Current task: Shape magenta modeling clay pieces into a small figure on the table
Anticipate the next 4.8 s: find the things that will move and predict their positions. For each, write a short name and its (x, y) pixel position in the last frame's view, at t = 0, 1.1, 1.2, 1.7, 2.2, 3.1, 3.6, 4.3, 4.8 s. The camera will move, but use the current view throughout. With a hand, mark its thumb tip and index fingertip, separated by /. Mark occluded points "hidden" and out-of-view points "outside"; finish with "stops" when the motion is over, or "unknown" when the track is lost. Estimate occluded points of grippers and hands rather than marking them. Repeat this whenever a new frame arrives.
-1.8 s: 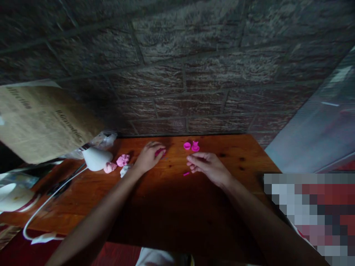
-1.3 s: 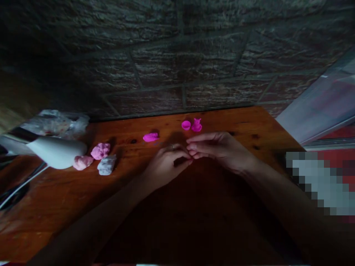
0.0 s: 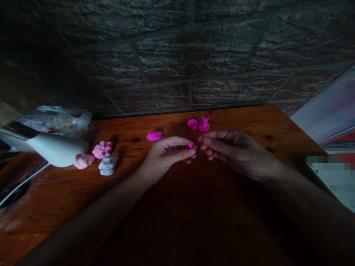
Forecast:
right hand: (205, 142)/(200, 145) (203, 143)/(198, 144) (202, 142)/(198, 146) (201, 144)/(197, 140) (199, 145)/(195, 144) (192, 147)/(190, 147) (192, 147)/(190, 149) (193, 146)/(193, 147) (199, 143)/(198, 142)

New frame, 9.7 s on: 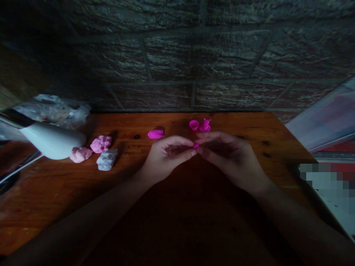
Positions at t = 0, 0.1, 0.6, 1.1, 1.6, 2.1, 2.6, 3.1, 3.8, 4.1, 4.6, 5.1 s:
magenta clay lump: (156, 134) (156, 134) (156, 134) (156, 134) (156, 134) (156, 134) (156, 134) (156, 134) (156, 134) (156, 134) (165, 135) (176, 136)
small magenta clay strip: (196, 146) (197, 146) (196, 146) (195, 147) (195, 146) (194, 144) (194, 143) (193, 143) (195, 142) (194, 142) (191, 154) (192, 160)
left hand: (197, 154)/(196, 148) (197, 153)/(196, 147) (196, 148)/(195, 147) (196, 149)/(196, 148) (196, 148)/(194, 147) (196, 148)/(193, 145) (196, 149)/(194, 144) (195, 149)/(191, 142) (194, 144)/(195, 142) (195, 149)/(195, 143) (164, 141)/(162, 126) (180, 142)/(182, 129)
right hand: (199, 152)/(196, 139) (199, 151)/(197, 138) (197, 151)/(196, 140) (198, 150)/(197, 141) (196, 150)/(197, 143) (194, 152)/(193, 144) (196, 149)/(195, 146) (197, 149)/(193, 146) (196, 150)/(194, 144) (194, 152)/(194, 145) (194, 159)/(192, 150) (197, 153)/(197, 145)

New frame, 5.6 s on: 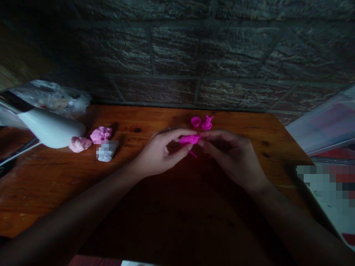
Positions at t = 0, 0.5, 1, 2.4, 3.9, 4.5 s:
magenta clay lump: (190, 140) (189, 141) (190, 146) (182, 137) (162, 127) (162, 127)
small magenta clay strip: (194, 154) (194, 154) (194, 154) (194, 154) (196, 147) (195, 147)
left hand: (191, 148)/(199, 137) (193, 148)/(196, 136) (193, 149)/(199, 145) (187, 141)/(187, 135) (194, 150)/(196, 150) (194, 148)/(196, 149)
right hand: (199, 144)/(197, 137) (197, 146)/(193, 142) (199, 148)/(194, 148) (217, 132)/(212, 128) (199, 151)/(194, 148) (198, 149)/(194, 149)

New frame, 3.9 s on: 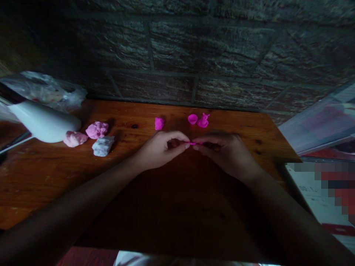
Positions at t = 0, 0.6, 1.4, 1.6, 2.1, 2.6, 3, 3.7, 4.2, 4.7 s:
small magenta clay strip: (192, 143) (191, 143) (193, 141) (192, 143) (190, 143) (193, 142) (191, 133) (188, 132) (191, 133) (189, 136)
left hand: (191, 146)/(192, 146) (190, 144)/(192, 145) (191, 142)/(192, 147) (192, 142)/(193, 148) (193, 139)/(191, 150) (193, 141)/(192, 149) (194, 145)/(194, 137) (193, 141)/(191, 136) (194, 143)/(194, 137) (194, 145)/(191, 140)
right hand: (194, 147)/(191, 144) (194, 145)/(190, 145) (195, 146)/(188, 142) (195, 144)/(188, 146) (194, 146)/(188, 145) (193, 147)/(188, 142) (193, 139)/(190, 138) (198, 138)/(194, 134) (202, 136)/(198, 129) (201, 137)/(197, 134)

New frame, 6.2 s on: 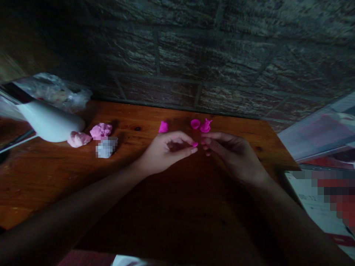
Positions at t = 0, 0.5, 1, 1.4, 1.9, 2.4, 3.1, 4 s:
left hand: (197, 151)/(195, 148) (196, 150)/(195, 147) (196, 150)/(195, 145) (195, 149)/(197, 144) (196, 149)/(200, 145) (197, 148)/(199, 143) (196, 148)/(199, 139) (193, 146)/(197, 142)
right hand: (204, 142)/(201, 137) (201, 146)/(200, 142) (204, 144)/(202, 139) (201, 143)/(201, 137) (197, 145)/(199, 137) (197, 142)/(197, 140) (195, 142)/(195, 141) (195, 146)/(194, 143)

